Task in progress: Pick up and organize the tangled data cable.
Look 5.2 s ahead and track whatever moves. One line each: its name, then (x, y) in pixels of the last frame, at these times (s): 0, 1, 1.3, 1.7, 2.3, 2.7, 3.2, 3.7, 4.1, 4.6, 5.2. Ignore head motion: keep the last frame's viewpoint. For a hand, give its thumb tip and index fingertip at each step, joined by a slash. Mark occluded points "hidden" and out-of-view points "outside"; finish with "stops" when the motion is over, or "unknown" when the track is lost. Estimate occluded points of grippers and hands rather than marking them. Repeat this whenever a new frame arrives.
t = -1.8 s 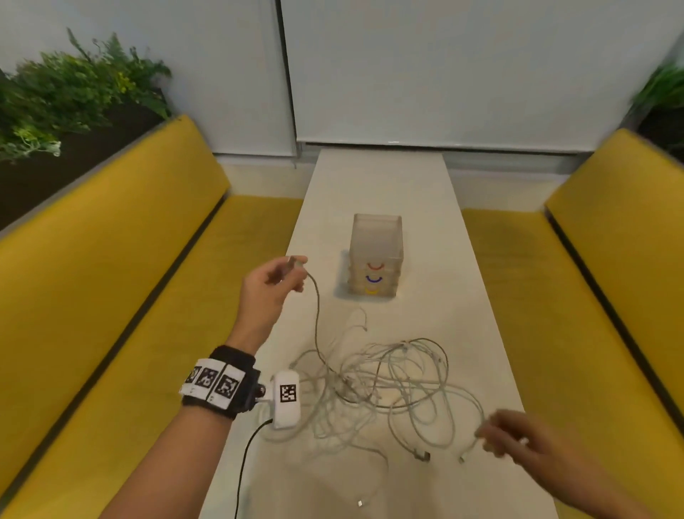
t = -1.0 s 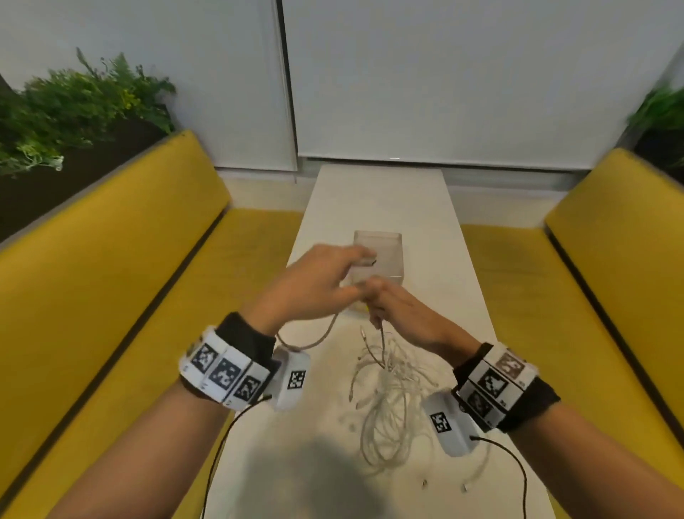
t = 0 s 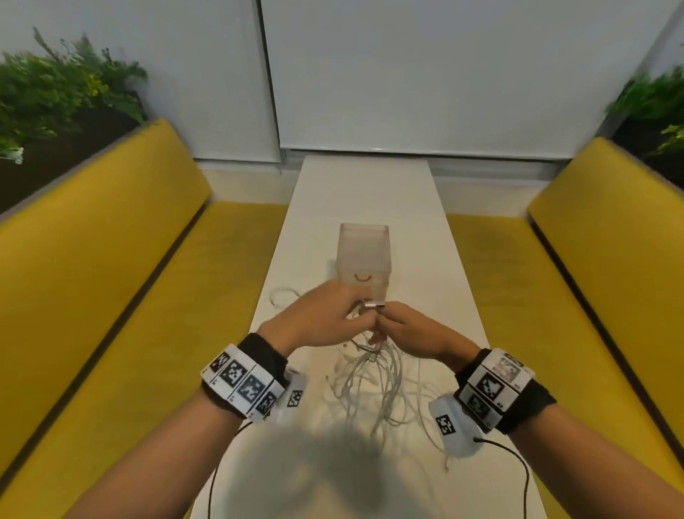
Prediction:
bunch of white and grey data cables: (372, 380) (372, 359) (378, 352) (371, 353) (374, 358) (372, 355) (375, 353) (371, 353) (381, 351) (387, 359) (382, 356)
left hand: (378, 312)/(371, 319) (353, 221)/(325, 243) (293, 152)/(284, 193) (304, 149)/(290, 190) (166, 61)/(188, 98) (305, 171)/(319, 202) (300, 275)/(290, 283) (312, 279)/(319, 288) (357, 252)/(359, 248) (352, 240)/(354, 250) (375, 275)/(372, 264)
right hand: (364, 311)/(354, 330) (370, 284)/(368, 306) (364, 304)/(380, 329) (350, 306)/(356, 325) (369, 327)/(379, 352) (432, 399)/(403, 384) (385, 370)/(380, 370) (370, 295)/(366, 301) (364, 250)/(360, 232) (349, 287)/(336, 225) (354, 278)/(348, 293)

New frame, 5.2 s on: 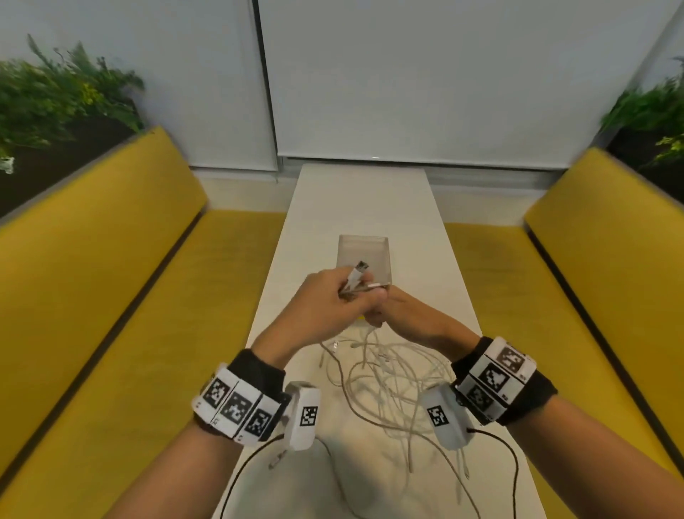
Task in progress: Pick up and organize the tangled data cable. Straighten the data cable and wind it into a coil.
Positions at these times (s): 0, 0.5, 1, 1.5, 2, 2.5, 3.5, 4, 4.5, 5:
bunch of white and grey data cables: (387, 380) (396, 383) (396, 391) (402, 393) (401, 400) (354, 413) (348, 387) (351, 406) (357, 397) (355, 417)
left hand: (379, 294)/(375, 283) (275, 205)/(277, 230) (401, 323)/(401, 291) (348, 266)/(324, 284) (329, 349)/(343, 358) (297, 327)/(278, 330) (299, 276)/(310, 282) (336, 287)/(330, 282) (277, 213)/(270, 243) (282, 228)/(271, 244)
right hand: (357, 297)/(352, 315) (376, 311)/(391, 330) (376, 318)/(378, 331) (390, 312)/(404, 330) (407, 356)/(407, 370) (342, 353)/(326, 345) (303, 285)/(305, 293) (333, 296)/(335, 313) (356, 295)/(373, 327) (445, 428)/(411, 404)

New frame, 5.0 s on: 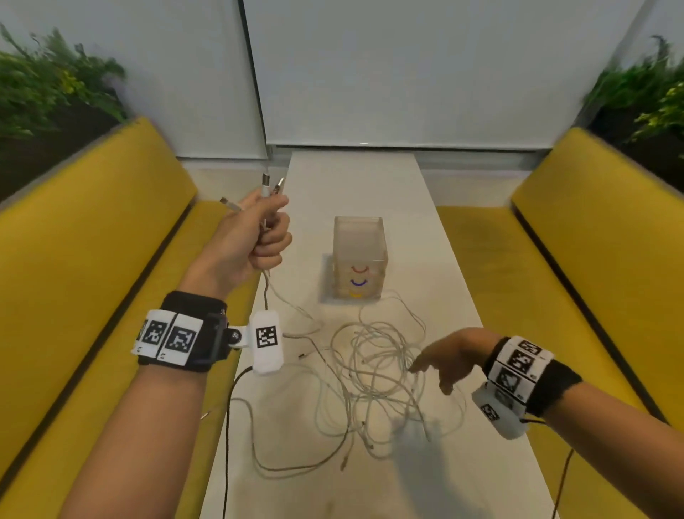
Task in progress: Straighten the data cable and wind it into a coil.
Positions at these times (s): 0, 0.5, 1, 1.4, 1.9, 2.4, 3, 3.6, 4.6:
bunch of white and grey data cables: (363, 375) (369, 379) (370, 382) (382, 348) (388, 355) (380, 346) (406, 358) (397, 349) (384, 361)
left hand: (286, 201)/(276, 216) (336, 311)/(349, 307) (324, 305)/(318, 309) (389, 260)/(383, 256) (357, 210)/(358, 218) (216, 120)/(228, 122) (435, 262)/(420, 266) (350, 194)/(353, 207) (360, 234)/(336, 269)
right hand: (445, 389)/(412, 371) (379, 362)/(371, 361) (377, 350)/(376, 347) (386, 257)/(378, 243) (380, 241)/(375, 264) (408, 302)/(430, 318) (411, 280)/(396, 288) (409, 283)/(436, 302) (438, 373)/(421, 369)

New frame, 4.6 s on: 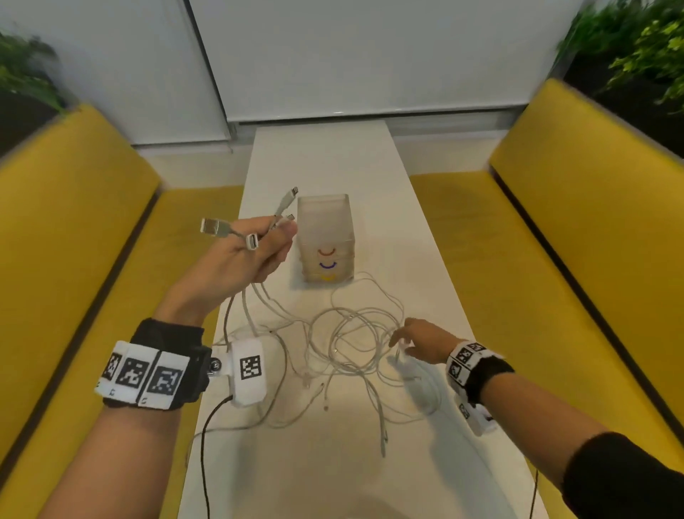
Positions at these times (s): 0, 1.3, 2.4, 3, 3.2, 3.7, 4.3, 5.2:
bunch of white and grey data cables: (347, 348) (334, 344) (334, 348) (332, 349) (335, 340) (320, 365) (301, 343) (331, 337)
left hand: (295, 220)/(274, 260) (347, 249)/(356, 254) (335, 262)/(347, 269) (275, 192)/(272, 218) (155, 143)/(160, 173) (294, 208)/(291, 222) (171, 74)/(158, 152) (343, 239)/(342, 261)
right hand: (411, 349)/(394, 347) (331, 261)/(335, 254) (323, 232)/(318, 216) (309, 288)/(317, 302) (329, 294)/(349, 309) (334, 326)/(320, 304) (305, 311)/(302, 302) (323, 281)/(319, 304)

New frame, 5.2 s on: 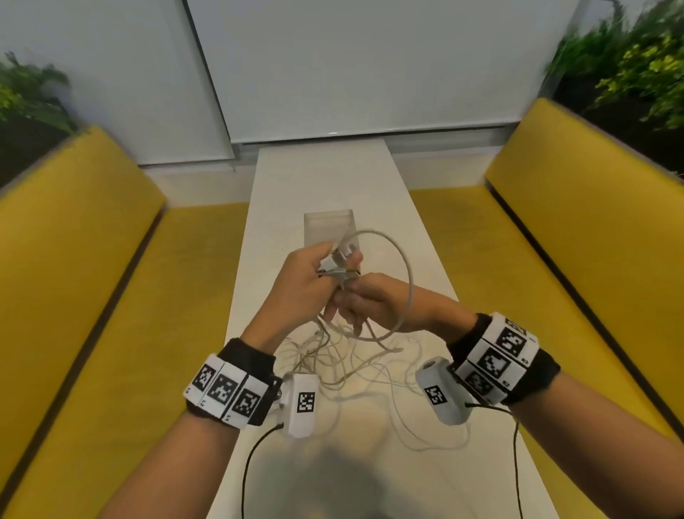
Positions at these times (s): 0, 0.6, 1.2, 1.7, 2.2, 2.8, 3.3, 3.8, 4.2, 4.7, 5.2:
bunch of white and grey data cables: (347, 348) (310, 335) (346, 379) (342, 375) (347, 360) (326, 368) (311, 349) (313, 370) (316, 354) (316, 342) (325, 363)
left hand: (357, 253)/(357, 274) outside (316, 341)/(328, 336) (309, 288)/(312, 310) (311, 240)/(311, 263) (248, 207)/(268, 227) (69, 149)/(103, 197) (222, 167)/(234, 207) (257, 194)/(250, 242) (279, 250)/(261, 255) (299, 258)/(295, 257)
right hand: (337, 293)/(333, 316) (401, 329)/(406, 353) (432, 361)/(426, 364) (421, 359)/(430, 364) (391, 233)/(391, 227) (323, 265)/(334, 276) (445, 262)/(467, 273) (423, 305)/(414, 284) (410, 299)/(413, 308) (402, 303)/(405, 294) (382, 262)/(378, 258)

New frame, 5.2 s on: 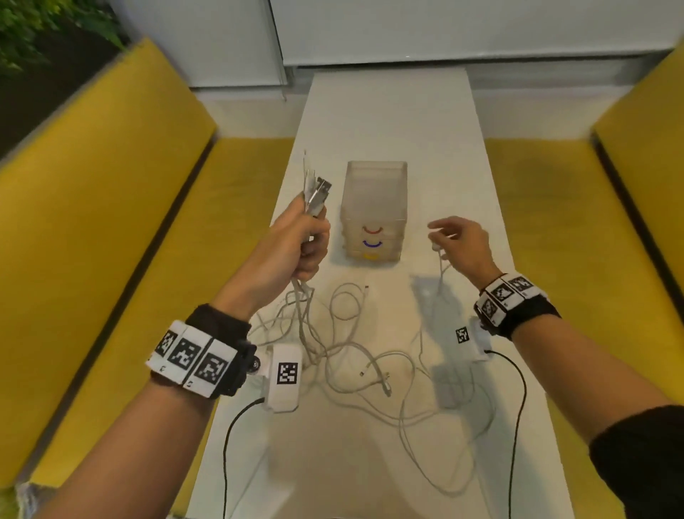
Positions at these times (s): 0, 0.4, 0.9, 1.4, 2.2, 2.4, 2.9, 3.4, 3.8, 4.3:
bunch of white and grey data cables: (342, 348) (377, 331) (369, 363) (309, 281) (311, 279) (323, 275) (320, 340) (366, 296) (379, 213) (375, 330)
left hand: (323, 228)/(316, 227) (403, 211)/(403, 196) (330, 121)/(348, 182) outside outside outside/(89, 1) (221, 17)/(257, 80) outside/(230, 50) outside (334, 74)/(344, 127)
right hand: (433, 235)/(429, 228) (394, 185)/(395, 175) (367, 253)/(361, 216) (463, 255)/(507, 276) (497, 246)/(533, 272) (496, 275)/(527, 296) (462, 244)/(461, 233) (370, 278)/(398, 304) (491, 274)/(516, 291) (410, 294)/(419, 183)

